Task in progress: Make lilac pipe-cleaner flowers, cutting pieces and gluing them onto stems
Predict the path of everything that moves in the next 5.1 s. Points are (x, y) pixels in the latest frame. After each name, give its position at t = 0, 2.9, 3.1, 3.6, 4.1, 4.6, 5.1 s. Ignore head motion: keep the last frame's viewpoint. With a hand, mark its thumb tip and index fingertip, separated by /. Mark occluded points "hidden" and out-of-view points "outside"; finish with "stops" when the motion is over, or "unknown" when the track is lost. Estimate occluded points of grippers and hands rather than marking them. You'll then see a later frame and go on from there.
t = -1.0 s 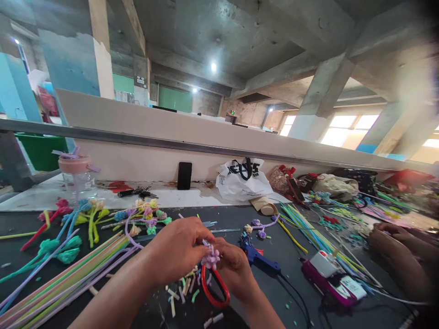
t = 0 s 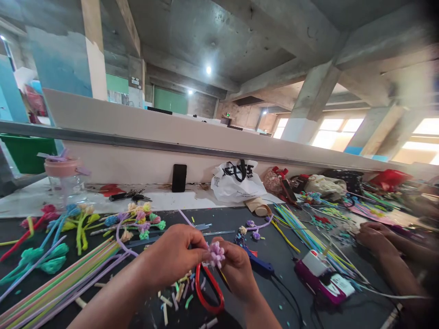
lilac pipe-cleaner flower with long stems: (216, 254) (222, 230) (220, 229) (222, 234) (209, 242) (214, 240) (222, 234)
left hand: (212, 254)/(205, 263) (185, 225)/(185, 216) (197, 223)/(196, 213) (220, 242)/(219, 243) (214, 262)/(211, 267) (204, 256)/(201, 255) (219, 246)/(214, 256)
right hand: (212, 257)/(214, 268) (222, 240)/(223, 242) (222, 236)/(221, 239) (221, 242)/(217, 240) (213, 257)/(205, 247) (212, 251)/(210, 247) (221, 248)/(217, 240)

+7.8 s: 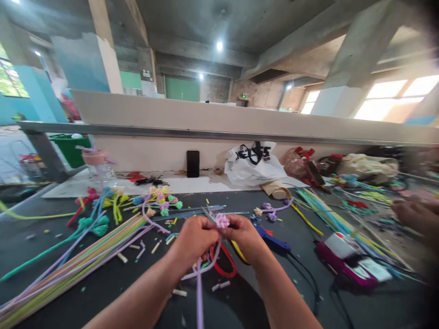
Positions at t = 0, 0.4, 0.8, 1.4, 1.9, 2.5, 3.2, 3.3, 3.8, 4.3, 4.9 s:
lilac pipe-cleaner flower with long stems: (222, 221) (222, 215) (227, 212) (233, 212) (237, 215) (238, 217) (238, 210) (234, 211) (227, 216) (226, 213) (225, 219)
left hand: (218, 235)/(215, 236) (214, 223)/(213, 230) (207, 219)/(207, 219) (217, 228)/(226, 226) (229, 221)/(230, 224) (232, 222)/(224, 231) (229, 230)/(232, 228) (223, 232)/(232, 232) (220, 213)/(220, 226) (218, 214)/(217, 218) (216, 221)/(220, 231)
right hand: (218, 232)/(218, 228) (217, 223)/(218, 223) (225, 220)/(224, 219) (227, 221)/(228, 216) (233, 233)/(229, 214) (235, 232)/(235, 218) (233, 220)/(233, 217) (229, 222)/(229, 218) (222, 223)/(220, 224) (220, 221)/(222, 215) (220, 224)/(224, 223)

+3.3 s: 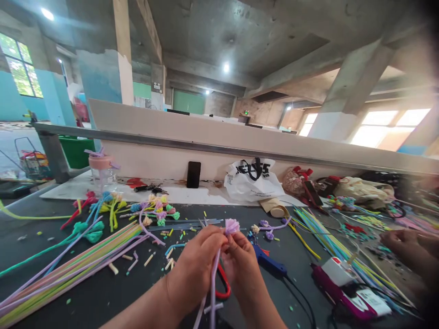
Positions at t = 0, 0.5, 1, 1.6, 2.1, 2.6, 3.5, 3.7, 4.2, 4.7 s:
lilac pipe-cleaner flower with long stems: (232, 227) (224, 231) (223, 229) (222, 235) (210, 246) (213, 240) (210, 247) (217, 246) (214, 233) (222, 237)
left hand: (220, 248)/(229, 248) (217, 228)/(217, 241) (216, 229)/(214, 233) (213, 236)/(216, 247) (207, 245)/(205, 246) (207, 234)/(206, 242) (208, 246)/(198, 251) (209, 241)/(202, 245) (208, 229)/(203, 237) (208, 237)/(208, 245)
right hand: (226, 238)/(226, 233) (219, 238)/(217, 239) (217, 236)/(219, 230) (217, 239)/(220, 239) (214, 252)/(210, 259) (214, 242)/(214, 232) (211, 255)/(205, 260) (209, 249)/(212, 234) (212, 250)/(218, 227) (215, 239)/(218, 237)

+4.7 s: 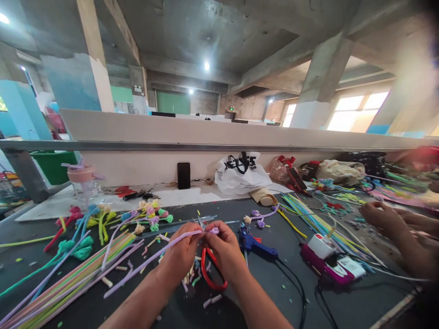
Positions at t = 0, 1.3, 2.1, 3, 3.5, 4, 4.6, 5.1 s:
lilac pipe-cleaner flower with long stems: (213, 231) (206, 235) (204, 243) (194, 245) (202, 239) (202, 245) stops
left hand: (200, 233)/(201, 241) (200, 236)/(204, 244) (194, 244)/(192, 247) (192, 247)/(191, 249) (198, 239)/(196, 243) (191, 244)/(190, 247) (193, 244)/(192, 248) (190, 244)/(189, 246)
right hand: (206, 234)/(210, 232) (207, 236)/(210, 237) (203, 249)/(200, 249) (202, 251)/(199, 257) (201, 245)/(204, 242) (201, 247)/(200, 247) (202, 249)/(204, 247) (201, 247)/(199, 247)

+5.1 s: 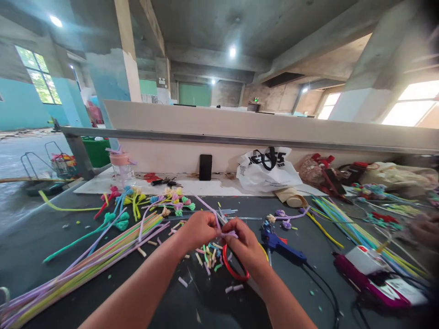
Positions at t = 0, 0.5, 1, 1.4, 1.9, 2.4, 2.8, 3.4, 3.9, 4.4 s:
lilac pipe-cleaner flower with long stems: (229, 235) (233, 237) (229, 236) (231, 233) (229, 237) (231, 242) (233, 246) (218, 235) (231, 245) (218, 231)
right hand: (227, 239)/(226, 238) (227, 239)/(228, 240) (226, 238)/(225, 239) (226, 234)/(229, 239) (226, 236)/(225, 240) (226, 234)/(228, 241) (228, 237)/(229, 242) (224, 242)/(223, 248) (225, 235)/(223, 242) (225, 240)/(220, 248)

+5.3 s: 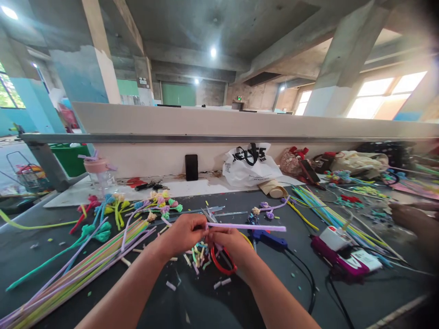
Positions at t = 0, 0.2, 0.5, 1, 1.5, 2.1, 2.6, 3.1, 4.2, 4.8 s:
lilac pipe-cleaner flower with long stems: (213, 235) (209, 233) (204, 228) (218, 243) (218, 247) (217, 233) (221, 218) (224, 217) (225, 210) (224, 210)
left hand: (206, 233)/(204, 238) (201, 232)/(202, 236) (203, 235)/(204, 240) (208, 230)/(208, 237) (208, 230)/(206, 238) (205, 226)/(200, 232) (212, 214)/(208, 222) (218, 223)/(216, 228) (214, 223)/(213, 226) (221, 224)/(216, 232)
right hand: (210, 237)/(208, 243) (209, 238)/(210, 250) (211, 242)/(205, 247) (211, 229)/(208, 238) (210, 234)/(210, 241) (221, 216)/(212, 227) (216, 223)/(217, 221) (214, 224)/(219, 225) (218, 218)/(218, 223) (220, 221)/(222, 224)

